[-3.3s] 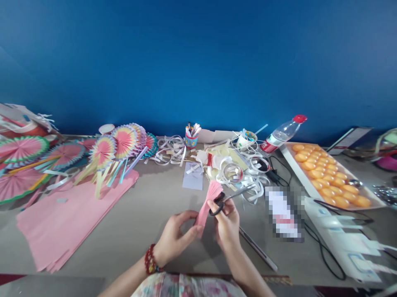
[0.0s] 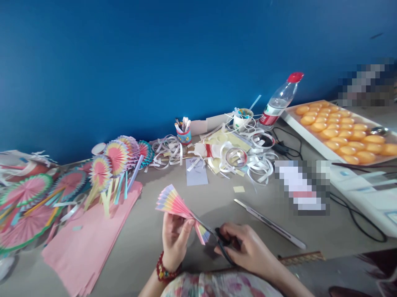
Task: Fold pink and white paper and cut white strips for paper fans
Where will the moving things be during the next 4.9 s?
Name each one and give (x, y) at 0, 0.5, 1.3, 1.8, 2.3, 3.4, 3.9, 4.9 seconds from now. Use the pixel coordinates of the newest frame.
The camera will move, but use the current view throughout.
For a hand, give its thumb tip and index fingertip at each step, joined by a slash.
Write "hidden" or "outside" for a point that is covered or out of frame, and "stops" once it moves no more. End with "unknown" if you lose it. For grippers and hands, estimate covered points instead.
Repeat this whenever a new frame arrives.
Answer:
pleated pink paper with rainbow ends: (184, 211) (184, 211) (183, 212) (183, 211) (183, 212) (184, 215) (187, 216) (190, 221)
left hand: (189, 219)/(184, 213) (189, 219)/(184, 213) (189, 221)/(184, 215) (189, 220)/(184, 215) (189, 220)/(184, 213) (191, 223)/(187, 219) (194, 226)/(189, 220) (197, 232)/(191, 225)

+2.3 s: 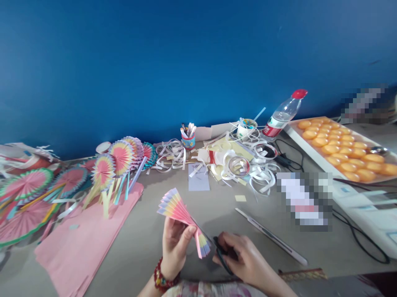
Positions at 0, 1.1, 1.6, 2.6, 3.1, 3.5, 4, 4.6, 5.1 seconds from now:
pleated pink paper with rainbow ends: (185, 217) (187, 220) (189, 222) (192, 227) (191, 223) (198, 226) (201, 227) (198, 230) (202, 237)
black-handled scissors: (215, 245) (214, 244) (214, 244) (215, 246) (225, 247) (226, 219) (217, 222) (209, 229) (231, 232)
left hand: (191, 226)/(186, 218) (194, 229)/(189, 224) (196, 233)/(191, 226) (199, 239)/(193, 231) (197, 234)/(192, 227) (202, 235)/(198, 227) (203, 240)/(200, 223) (190, 223)/(189, 220) (189, 220)/(187, 217)
right hand: (217, 256)/(229, 256) (218, 256)/(228, 256) (218, 255)/(228, 256) (223, 259)/(226, 256) (224, 265)/(229, 252) (212, 235)/(214, 218) (204, 230)/(209, 222) (203, 232)/(208, 228) (221, 243)/(225, 237)

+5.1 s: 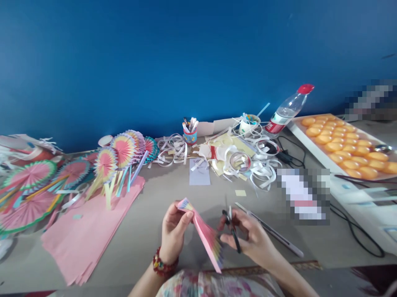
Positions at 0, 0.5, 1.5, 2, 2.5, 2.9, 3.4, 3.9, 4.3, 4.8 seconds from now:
pleated pink paper with rainbow ends: (202, 229) (205, 233) (202, 228) (202, 229) (202, 228) (203, 229) (202, 230) (204, 234) stops
black-handled scissors: (231, 224) (211, 210) (217, 226) (219, 228) (220, 226) (220, 229) (220, 229) (222, 218) (217, 230) (211, 225)
left hand: (189, 212)/(188, 210) (193, 216)/(191, 213) (188, 212)/(186, 209) (188, 213)/(186, 213) (187, 212)/(185, 214) (187, 215)/(185, 216) (187, 215)/(185, 217) (189, 214)/(186, 217) (187, 212)/(186, 214) (187, 211)/(185, 212)
right hand: (221, 234)/(224, 229) (206, 220)/(208, 215) (223, 236)/(220, 225) (226, 236)/(220, 227) (223, 237)/(223, 226) (227, 236)/(222, 228) (231, 238)/(223, 231) (228, 226)/(226, 221) (230, 239)/(226, 234) (216, 237)/(219, 234)

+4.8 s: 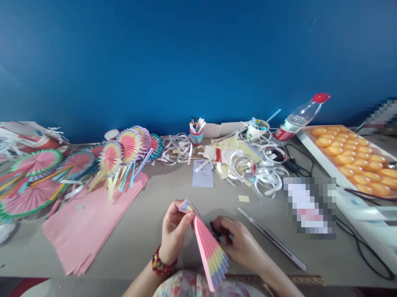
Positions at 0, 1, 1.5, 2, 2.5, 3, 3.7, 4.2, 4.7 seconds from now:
pleated pink paper with rainbow ends: (205, 239) (206, 243) (205, 243) (207, 244) (208, 245) (209, 245) (201, 235) (204, 242) (230, 256)
black-handled scissors: (213, 229) (216, 236) (216, 236) (215, 234) (215, 232) (216, 228) (230, 202) (240, 198) (240, 198)
left hand: (191, 212)/(188, 213) (191, 217)/(188, 218) (191, 217)/(188, 218) (194, 218)/(191, 219) (196, 218)/(192, 219) (197, 218)/(193, 219) (192, 213)/(194, 209) (206, 225)/(204, 227) (210, 249)/(209, 250)
right hand: (218, 241)/(220, 238) (230, 250)/(227, 243) (229, 247)/(228, 243) (230, 247)/(227, 241) (229, 246)/(225, 241) (226, 237)/(228, 235) (231, 201)/(234, 202) (207, 229)/(207, 213) (255, 233)/(252, 228)

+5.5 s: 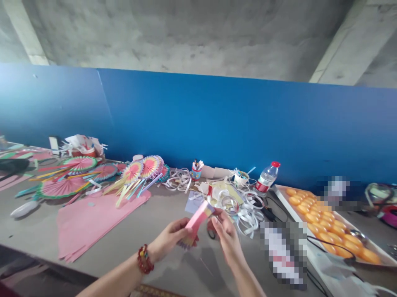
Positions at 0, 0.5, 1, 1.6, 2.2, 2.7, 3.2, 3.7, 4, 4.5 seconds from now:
pleated pink paper with rainbow ends: (197, 222) (190, 212) (190, 215) (166, 192) (165, 189) stops
pink paper sheet: (96, 221) (96, 221) (96, 221) (96, 221) (96, 221) (96, 221) (98, 214) (108, 214) (164, 216) (182, 224)
left hand: (194, 229)/(199, 228) (188, 213)/(194, 216) (187, 213)/(191, 209) (168, 188)/(165, 183) (168, 203)/(171, 189) (115, 222)/(114, 214) (110, 225)/(112, 225) (98, 218)/(99, 216) (143, 231)/(153, 223) (170, 248)/(177, 244)
right hand: (212, 217)/(209, 213) (196, 212)/(196, 205) (198, 211)/(197, 207) (196, 214)/(195, 211) (191, 218)/(190, 217) (187, 224)/(186, 223) (186, 227)/(184, 228) (185, 227)/(184, 230) (193, 214)/(188, 217) (209, 251)/(211, 226)

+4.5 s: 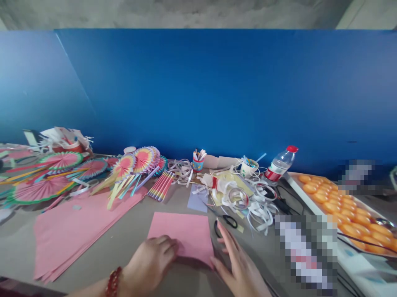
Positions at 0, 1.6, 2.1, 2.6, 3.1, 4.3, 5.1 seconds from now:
pink paper sheet: (183, 235) (203, 185) (203, 185) (203, 185) (203, 185) (152, 204) (117, 214)
white paper sheet: hidden hidden hidden hidden (247, 168) (232, 239) (224, 236)
left hand: (170, 257)/(179, 251) (174, 223)/(185, 218) (215, 212)/(223, 203) (223, 225)/(224, 205) (226, 223)/(222, 207) (149, 253)/(159, 227) (106, 243)/(119, 223)
right hand: (219, 257)/(219, 228) (214, 239)/(211, 238) (260, 190)/(254, 189) (252, 183)/(251, 185) (266, 160)/(263, 162) (260, 226)/(255, 221) unknown

